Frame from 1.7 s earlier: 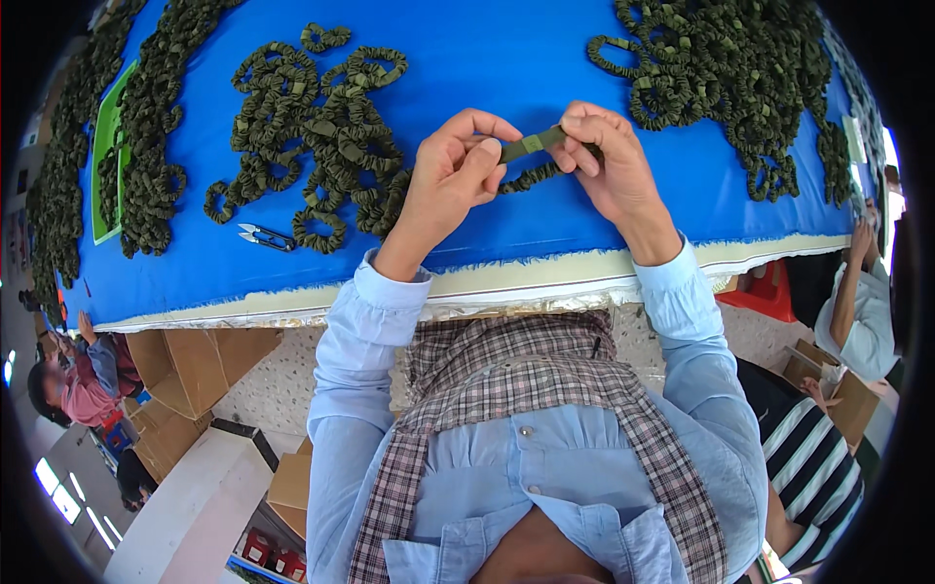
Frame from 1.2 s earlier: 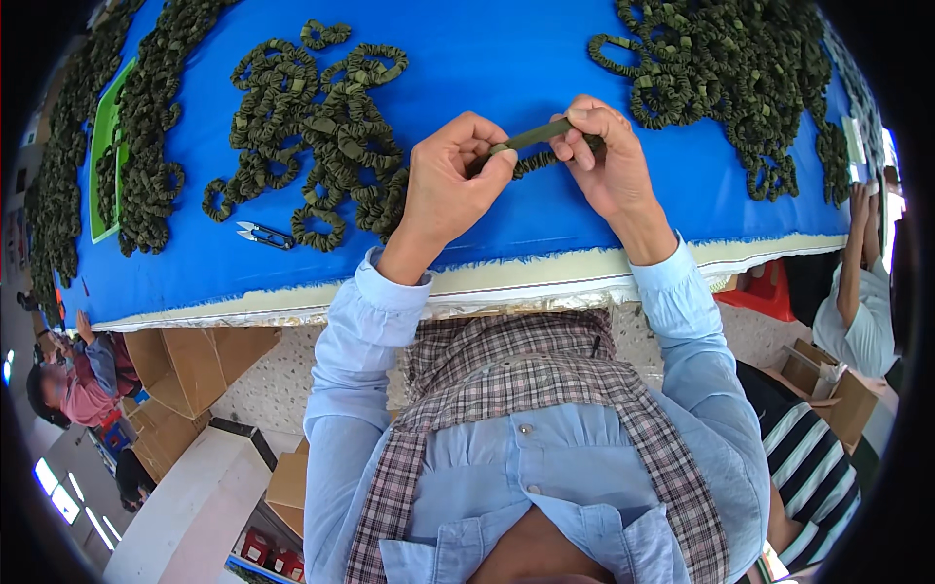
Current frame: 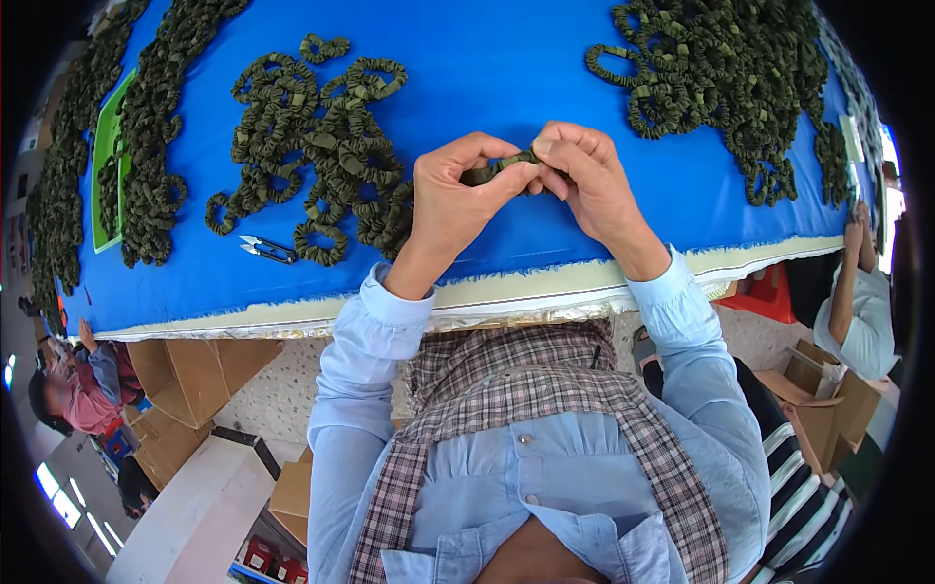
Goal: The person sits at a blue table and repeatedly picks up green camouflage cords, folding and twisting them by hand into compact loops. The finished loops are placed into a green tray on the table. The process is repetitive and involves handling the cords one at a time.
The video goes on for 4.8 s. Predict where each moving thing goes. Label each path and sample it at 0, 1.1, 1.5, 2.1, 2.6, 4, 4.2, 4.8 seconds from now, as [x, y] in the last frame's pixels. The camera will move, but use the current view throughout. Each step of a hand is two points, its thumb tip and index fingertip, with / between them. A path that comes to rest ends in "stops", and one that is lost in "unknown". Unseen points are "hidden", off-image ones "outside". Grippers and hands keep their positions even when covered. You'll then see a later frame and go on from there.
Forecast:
green ruffled cord loop: [511, 169] [537, 179] [531, 172] [506, 169] [510, 176] hidden hidden hidden
green ruffled cord loop: [375, 79] [375, 79] [375, 79] [375, 79] [375, 79] [381, 79] [450, 128] [505, 153]
left hand: [529, 165]/[522, 154] [520, 161]/[525, 145] [503, 166]/[517, 136] [527, 169]/[518, 153] [513, 170]/[513, 155] [444, 132]/[432, 127] [449, 129]/[427, 103] [478, 140]/[482, 133]
right hand: [541, 142]/[544, 168] [564, 143]/[552, 136] [568, 124]/[558, 144] [546, 140]/[548, 156] [534, 158]/[535, 162] [419, 90]/[414, 75] [489, 127]/[482, 122] [526, 151]/[511, 114]

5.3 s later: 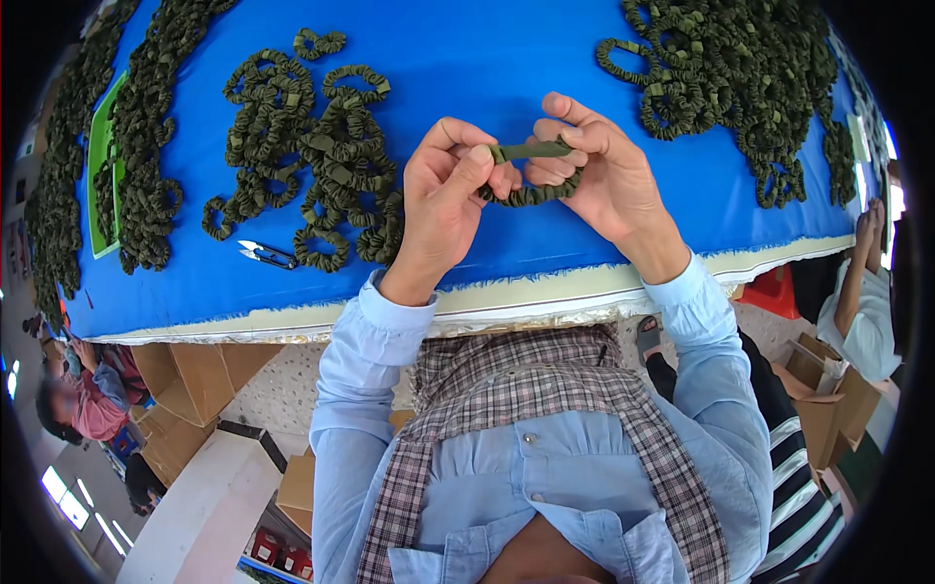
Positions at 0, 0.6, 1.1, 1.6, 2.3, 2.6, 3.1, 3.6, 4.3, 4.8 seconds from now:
green ruffled cord loop: [529, 172] [543, 174] [541, 174] [528, 167] [546, 177] [548, 173] [530, 192] [534, 186] [525, 186] [526, 188]
left hand: [483, 146]/[487, 146] [508, 156]/[486, 135] [497, 156]/[486, 135] [459, 144]/[460, 130] [506, 158]/[502, 176] [492, 156]/[494, 167] [513, 162]/[505, 181] [495, 157]/[489, 173] [483, 147]/[485, 163] [506, 162]/[509, 163]
right hand: [574, 124]/[554, 107] [521, 176]/[513, 164] [514, 183]/[515, 165] [533, 166]/[527, 152] [514, 177]/[510, 159] [521, 173]/[519, 162] [528, 189]/[508, 131] [515, 191]/[508, 157] [528, 175]/[526, 141] [527, 178]/[534, 165]

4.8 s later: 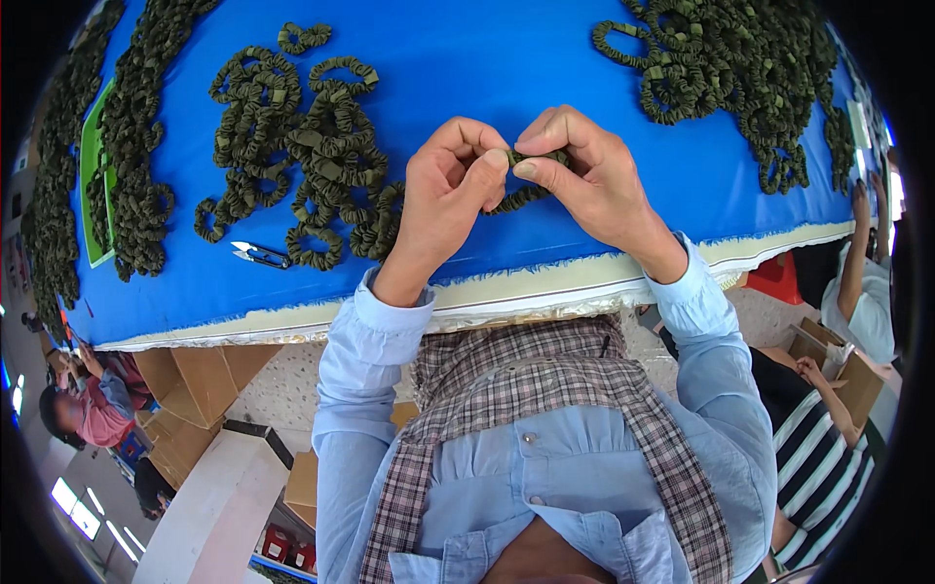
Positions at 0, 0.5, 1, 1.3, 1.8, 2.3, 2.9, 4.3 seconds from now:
green ruffled cord loop: [523, 178] [526, 185] [525, 175] [521, 184] [520, 175] [516, 177] [502, 150] hidden
green ruffled cord loop: [343, 77] [343, 77] [343, 77] [343, 77] [343, 77] [343, 77] [343, 77] [519, 123]
left hand: [501, 151]/[504, 152] [514, 161]/[503, 160] [502, 148]/[496, 151] [515, 165]/[501, 159] [499, 155]/[472, 156] [484, 148]/[457, 157] [471, 122]/[479, 113] [489, 133]/[491, 118]
right hand: [524, 167]/[531, 154] [522, 176]/[530, 164] [520, 169]/[531, 149] [518, 184]/[524, 162] [515, 171]/[515, 155] [520, 169]/[521, 156] [522, 141]/[524, 134] [568, 111]/[540, 115]

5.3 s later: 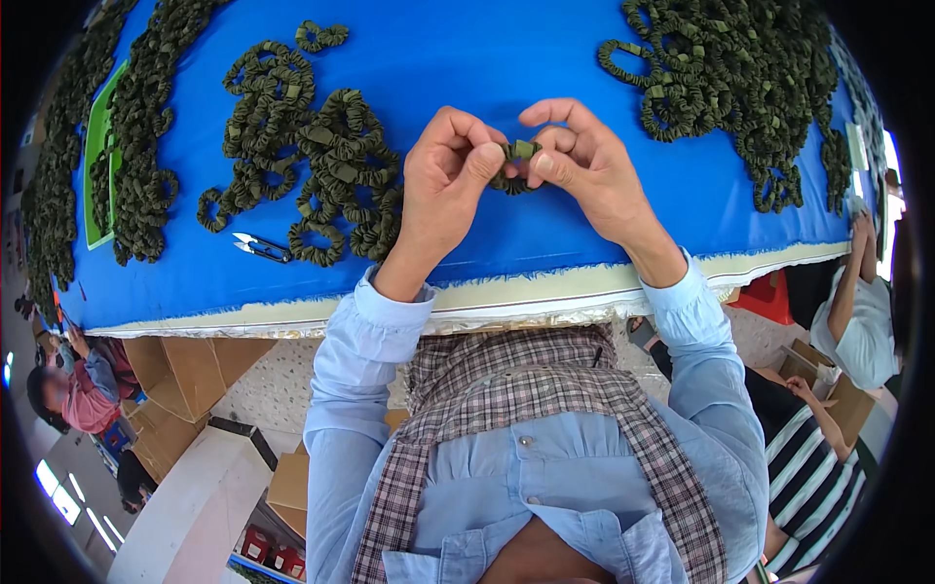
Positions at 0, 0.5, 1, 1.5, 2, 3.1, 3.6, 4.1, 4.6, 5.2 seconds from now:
green ruffled cord loop: [516, 166] [533, 167] [537, 171] [515, 164] [530, 175] [529, 175] [539, 176] [527, 159] [535, 167] [537, 168]
left hand: [502, 148]/[494, 142] [492, 152]/[501, 152] [501, 151]/[503, 173] [452, 130]/[462, 147] [492, 145]/[494, 164] [513, 155]/[513, 156] [498, 154]/[485, 135] [465, 137]/[460, 120] [498, 149]/[501, 167] [482, 142]/[492, 163]
right hand: [541, 156]/[527, 125] [586, 128]/[573, 106] [512, 168]/[511, 156] [568, 133]/[549, 137] [512, 172]/[512, 153] [546, 142]/[525, 102] [515, 188]/[510, 155] [539, 156]/[538, 147] [537, 175]/[525, 121] [530, 172]/[528, 160]

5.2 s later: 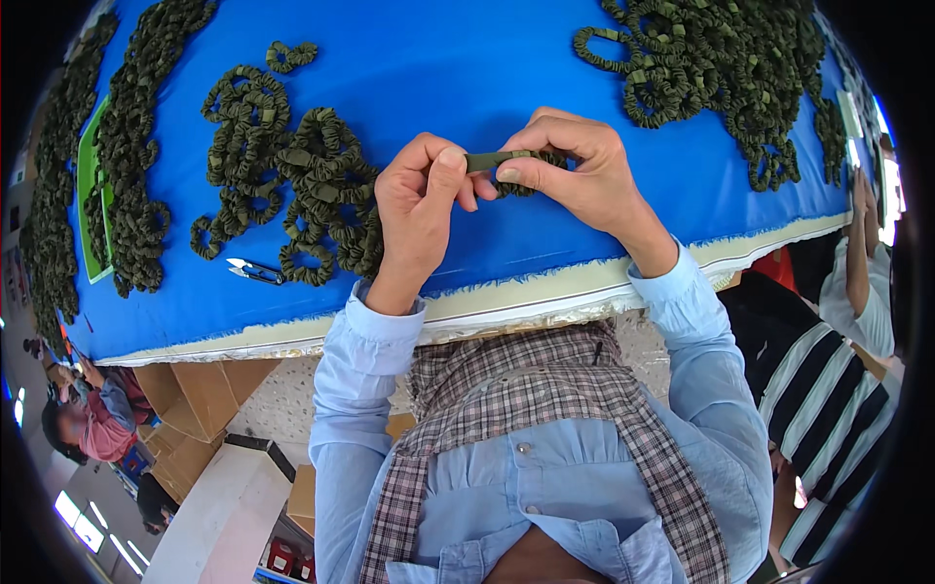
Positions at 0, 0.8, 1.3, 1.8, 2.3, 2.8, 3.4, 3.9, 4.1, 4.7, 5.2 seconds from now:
green ruffled cord loop: [514, 171] [490, 195] [473, 184] [491, 178] [474, 191] hidden hidden hidden hidden hidden hidden
green ruffled cord loop: [323, 131] [323, 131] [323, 131] [323, 131] [323, 131] [323, 131] [323, 134] [499, 146] [508, 145] [512, 135] [515, 155]
left hand: [456, 150]/[471, 170] [476, 146]/[483, 135] [441, 121]/[446, 132] [493, 151]/[496, 132] [431, 114]/[443, 120] [489, 147]/[483, 116] [438, 138]/[455, 164] [477, 139]/[474, 121] [495, 148]/[495, 117] [453, 142]/[455, 112] [457, 164]/[473, 132]
right hand: [510, 175]/[507, 162] [496, 175]/[503, 180] [496, 209]/[519, 211] [515, 156]/[531, 171] [511, 233]/[525, 235] [716, 50]/[696, 39] [332, 118]/[347, 100] [524, 123]/[529, 131] [527, 129]/[517, 130] [568, 95]/[548, 113] [559, 106]/[546, 137]

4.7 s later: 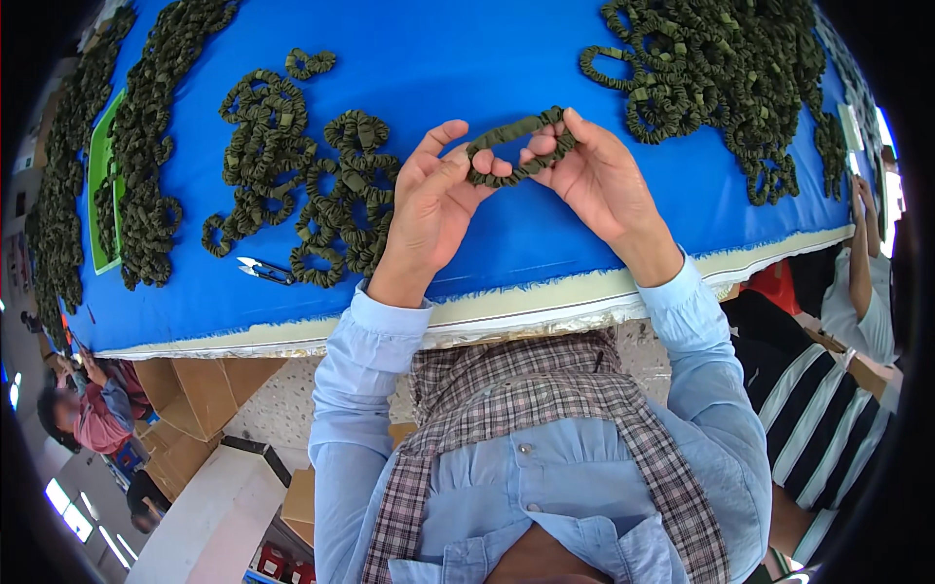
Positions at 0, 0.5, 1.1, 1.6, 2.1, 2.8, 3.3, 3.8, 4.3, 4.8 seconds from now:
green ruffled cord loop: [520, 147] [522, 167] [515, 182] [508, 195] [516, 183] [509, 176] [498, 184] [492, 188] [509, 196] [503, 189]
left hand: [464, 152]/[467, 125] [467, 174]/[483, 144] [485, 155]/[500, 160] [465, 174]/[466, 163] [498, 166]/[501, 166] [501, 174]/[499, 160] [487, 162]/[490, 154] [508, 178]/[498, 170] [479, 192]/[496, 162] [502, 198]/[508, 154]
right hand: [574, 111]/[554, 127] [564, 121]/[552, 150] [542, 143]/[536, 171] [545, 157]/[539, 171] [557, 134]/[551, 156] [553, 123]/[551, 146] [542, 143]/[540, 155] [526, 150]/[527, 165] [513, 191]/[517, 193] [537, 154]/[534, 175]

